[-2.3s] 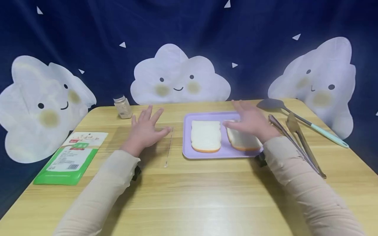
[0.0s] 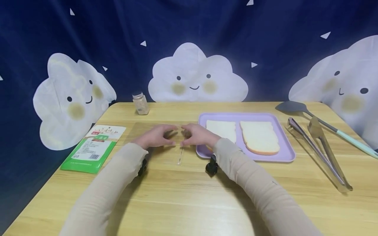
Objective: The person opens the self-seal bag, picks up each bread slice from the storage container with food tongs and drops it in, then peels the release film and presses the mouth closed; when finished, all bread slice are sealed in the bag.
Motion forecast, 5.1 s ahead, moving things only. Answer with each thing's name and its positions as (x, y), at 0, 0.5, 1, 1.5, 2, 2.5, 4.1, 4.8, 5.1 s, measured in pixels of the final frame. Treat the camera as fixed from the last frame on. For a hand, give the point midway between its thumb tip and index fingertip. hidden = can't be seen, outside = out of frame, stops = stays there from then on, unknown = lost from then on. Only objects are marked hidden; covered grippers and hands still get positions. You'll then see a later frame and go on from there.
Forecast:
left hand: (175, 136) (175, 139) (174, 140) (171, 140) (168, 136) (164, 128) stops

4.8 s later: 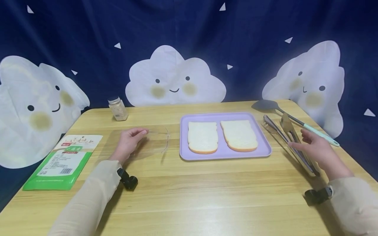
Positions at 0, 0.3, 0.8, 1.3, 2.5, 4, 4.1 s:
metal food tongs: (291, 142) (291, 142) (292, 141) hidden (252, 145) (234, 144) (233, 143)
white bread slice: (203, 138) (203, 138) (203, 138) (203, 138) (203, 138) (197, 134) (197, 133)
right hand: (295, 135) (293, 142) (293, 143) unknown

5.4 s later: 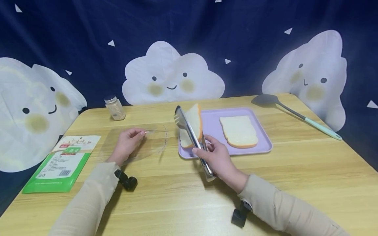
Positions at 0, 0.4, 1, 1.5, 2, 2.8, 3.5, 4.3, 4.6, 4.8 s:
metal food tongs: (197, 142) (199, 149) (223, 133) (220, 132) (224, 132) (213, 136) (203, 145) (207, 143) (204, 141) (203, 142)
white bread slice: (191, 126) (189, 125) (204, 119) (199, 126) (202, 122) (185, 130) (173, 143) (175, 145) (171, 140) (172, 142)
right hand: (196, 143) (197, 148) (222, 137) (228, 135) (234, 134) (223, 142) (210, 147) (212, 143) (209, 143) (208, 142)

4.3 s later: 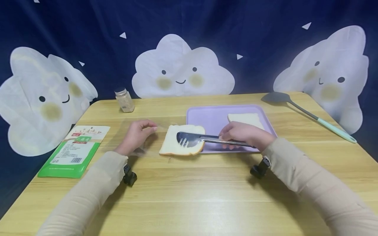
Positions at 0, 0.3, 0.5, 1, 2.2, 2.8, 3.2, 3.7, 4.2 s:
metal food tongs: (215, 140) (212, 137) (210, 138) (205, 136) (198, 137) (195, 137) (193, 138) (203, 137) (205, 137)
white bread slice: (182, 140) (178, 135) (179, 137) (174, 134) (167, 136) (164, 137) (163, 139) stops
right hand: (219, 140) (216, 139) (216, 139) (209, 138) (201, 137) (199, 138) (198, 140) (208, 139) (210, 136)

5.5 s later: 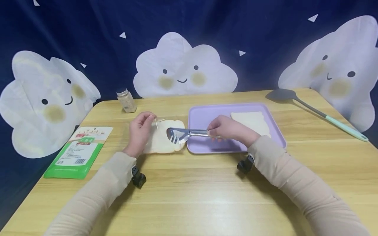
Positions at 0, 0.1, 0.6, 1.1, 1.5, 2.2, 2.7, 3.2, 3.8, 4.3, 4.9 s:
metal food tongs: (202, 134) (202, 134) (201, 134) (199, 135) (201, 134) (198, 135) (198, 137) (196, 136) (198, 136) (195, 137) (195, 139)
left hand: (153, 116) (153, 116) (156, 120) (160, 121) (159, 122) (159, 119) (160, 121) (162, 122) (161, 123) (156, 117) (158, 118)
right hand: (209, 136) (208, 135) (206, 135) (204, 135) (205, 136) (203, 136) (201, 137) (200, 137) (201, 137) (200, 138) (198, 140)

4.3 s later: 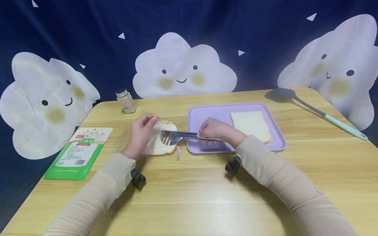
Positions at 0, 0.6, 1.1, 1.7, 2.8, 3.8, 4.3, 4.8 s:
clear self-seal plastic bag: (148, 137) (149, 137) (148, 137) (147, 140) (146, 144) (147, 142) (147, 141) (149, 138)
metal food tongs: (195, 137) (194, 139) (195, 139) (194, 139) (193, 142) (190, 141) stops
left hand: (155, 117) (157, 119) (161, 123) (155, 123) (157, 137) (152, 129) (153, 128) (154, 126)
right hand: (199, 138) (198, 140) (197, 141) (198, 141) (196, 143) (194, 142) (191, 144) (191, 143)

